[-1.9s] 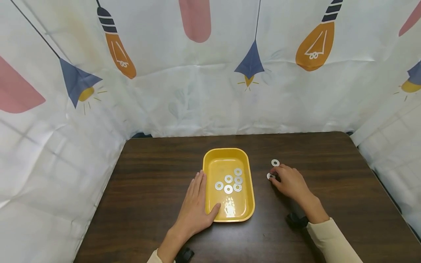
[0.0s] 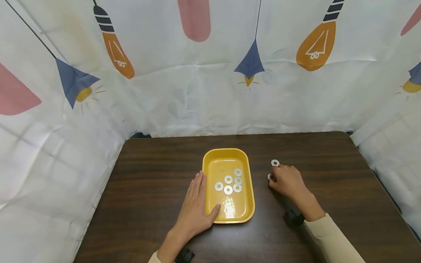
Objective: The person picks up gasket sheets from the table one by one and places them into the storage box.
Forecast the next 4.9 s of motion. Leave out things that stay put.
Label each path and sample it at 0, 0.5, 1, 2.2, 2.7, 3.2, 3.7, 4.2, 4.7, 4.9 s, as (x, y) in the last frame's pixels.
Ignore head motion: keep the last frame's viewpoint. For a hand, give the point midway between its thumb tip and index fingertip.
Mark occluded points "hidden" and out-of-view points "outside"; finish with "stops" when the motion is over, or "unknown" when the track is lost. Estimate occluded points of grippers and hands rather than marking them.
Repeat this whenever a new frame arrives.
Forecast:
silver metal ring gasket: (270, 177) (270, 177) (270, 176) (271, 178) (271, 178) (271, 177) (268, 176) (262, 176) (254, 177) (250, 180)
right hand: (269, 182) (269, 181) (270, 181) (267, 181) (266, 181) (266, 180) (264, 179) (257, 179) (250, 181) (245, 183)

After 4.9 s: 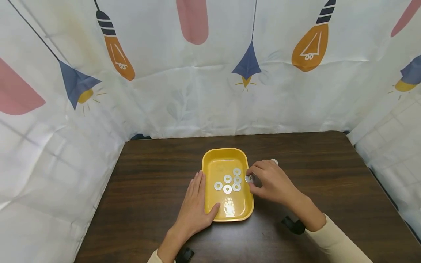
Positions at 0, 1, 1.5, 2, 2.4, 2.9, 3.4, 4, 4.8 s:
silver metal ring gasket: (249, 178) (239, 186) (238, 189) (236, 206) stops
right hand: (244, 181) (232, 190) (230, 192) (236, 186) (249, 171) (259, 167) (265, 166) stops

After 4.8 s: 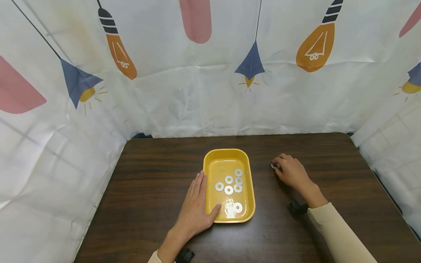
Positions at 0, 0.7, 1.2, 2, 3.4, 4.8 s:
silver metal ring gasket: (276, 165) (275, 166) (274, 167) (273, 169) (268, 170) (249, 174)
right hand: (269, 167) (270, 168) (270, 169) (269, 170) (264, 172) (243, 176)

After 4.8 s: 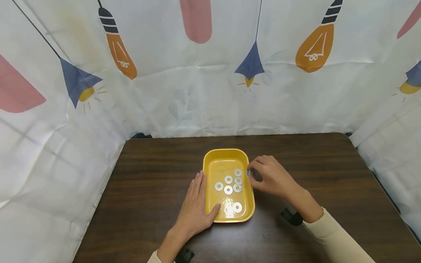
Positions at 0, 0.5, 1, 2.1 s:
silver metal ring gasket: (249, 173) (244, 178) (239, 184) (233, 191)
right hand: (243, 176) (238, 181) (232, 188) (233, 191)

